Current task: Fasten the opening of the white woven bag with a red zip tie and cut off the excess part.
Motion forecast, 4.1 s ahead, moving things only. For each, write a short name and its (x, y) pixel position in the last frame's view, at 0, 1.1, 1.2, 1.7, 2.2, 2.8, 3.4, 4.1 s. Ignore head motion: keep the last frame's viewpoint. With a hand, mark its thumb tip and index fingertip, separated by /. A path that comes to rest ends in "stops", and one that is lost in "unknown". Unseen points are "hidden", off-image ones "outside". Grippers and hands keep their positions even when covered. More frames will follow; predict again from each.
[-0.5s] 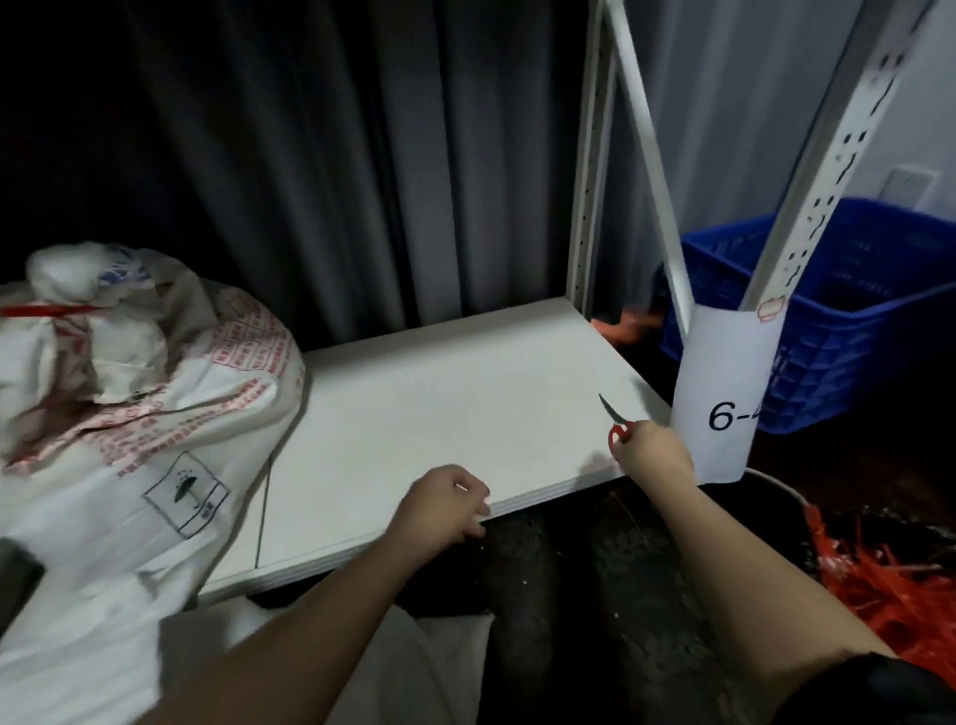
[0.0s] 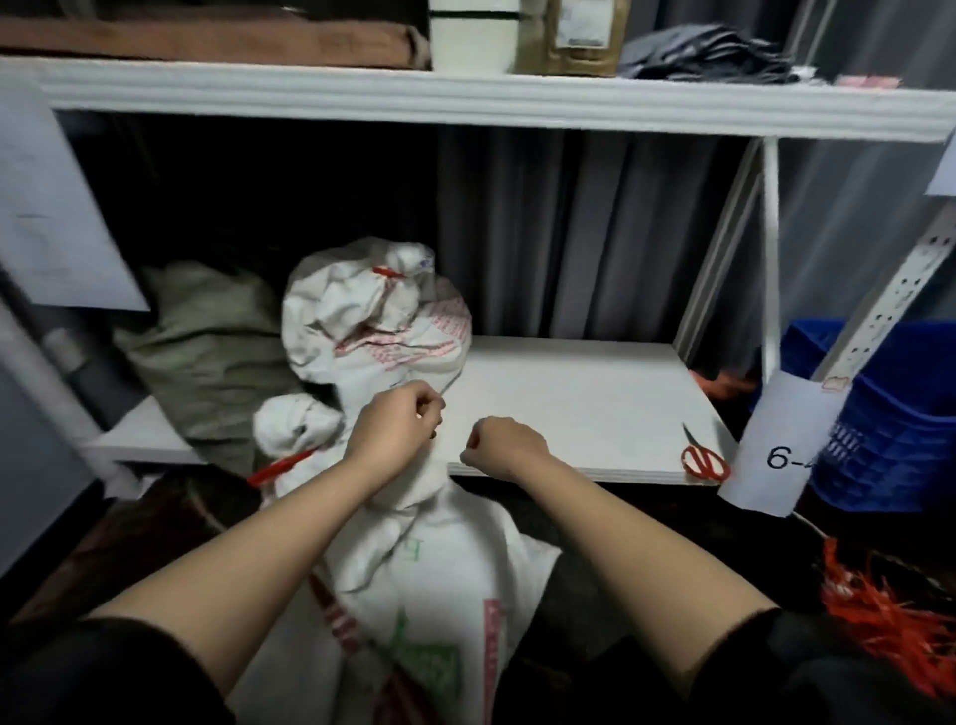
white woven bag with red and green print: (403, 576) (339, 595) (329, 595) (373, 551) (492, 422) (533, 339) (531, 356) (519, 358)
left hand: (437, 403)/(444, 411) (306, 493)/(319, 471) (323, 481)/(335, 456) (333, 561)/(291, 471) (453, 385)/(454, 384) (496, 324)/(496, 324) (533, 367)/(499, 336) (505, 341)/(474, 318)
right hand: (468, 451)/(473, 441) (278, 536)/(356, 465) (306, 506)/(372, 453) (397, 378)/(422, 338) (500, 209)/(513, 177) (517, 240)/(530, 209) (511, 285)/(536, 268) (502, 310)/(513, 290)

